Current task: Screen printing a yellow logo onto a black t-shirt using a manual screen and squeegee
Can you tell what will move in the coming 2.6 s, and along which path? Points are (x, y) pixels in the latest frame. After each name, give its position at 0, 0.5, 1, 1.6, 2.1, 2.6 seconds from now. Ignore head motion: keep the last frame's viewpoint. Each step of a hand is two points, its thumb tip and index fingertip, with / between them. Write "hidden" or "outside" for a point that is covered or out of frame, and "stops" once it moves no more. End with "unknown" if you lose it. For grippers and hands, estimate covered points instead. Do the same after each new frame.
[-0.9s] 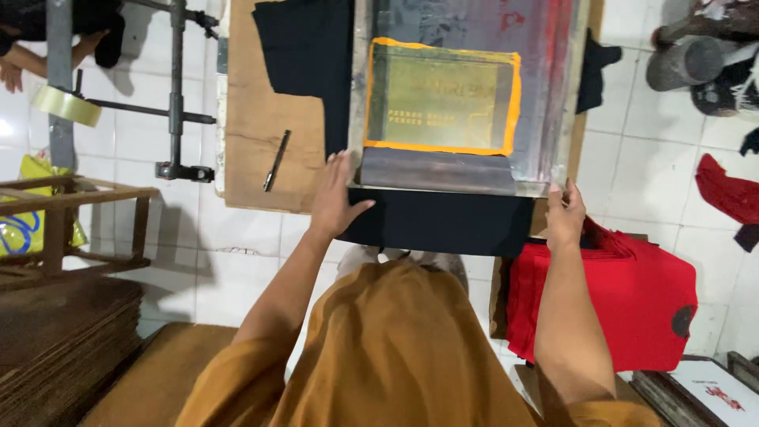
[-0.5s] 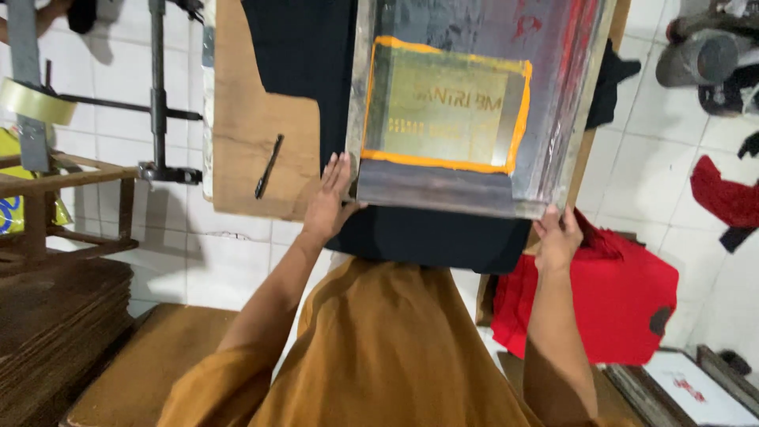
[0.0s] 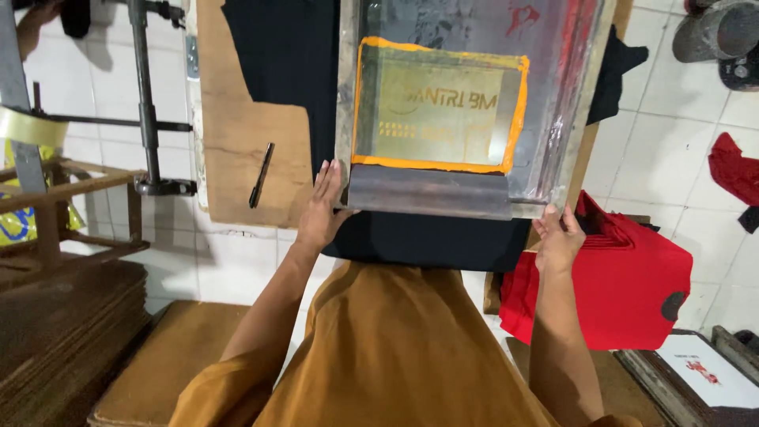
wood-framed printing screen: (470, 100) (471, 93) (477, 81) (477, 77) (479, 54) (474, 72)
grey squeegee: (429, 191) (429, 191) (450, 162) (458, 83) (461, 96) (453, 162)
left hand: (354, 214)/(339, 165) (356, 213)/(340, 166) (381, 202)/(334, 156) (381, 198)/(332, 156) stops
right hand: (549, 207)/(565, 200) (555, 203)/(591, 202) (430, 182)/(430, 157) (440, 89)/(444, 68) (446, 94)/(437, 80) (442, 157)/(424, 144)

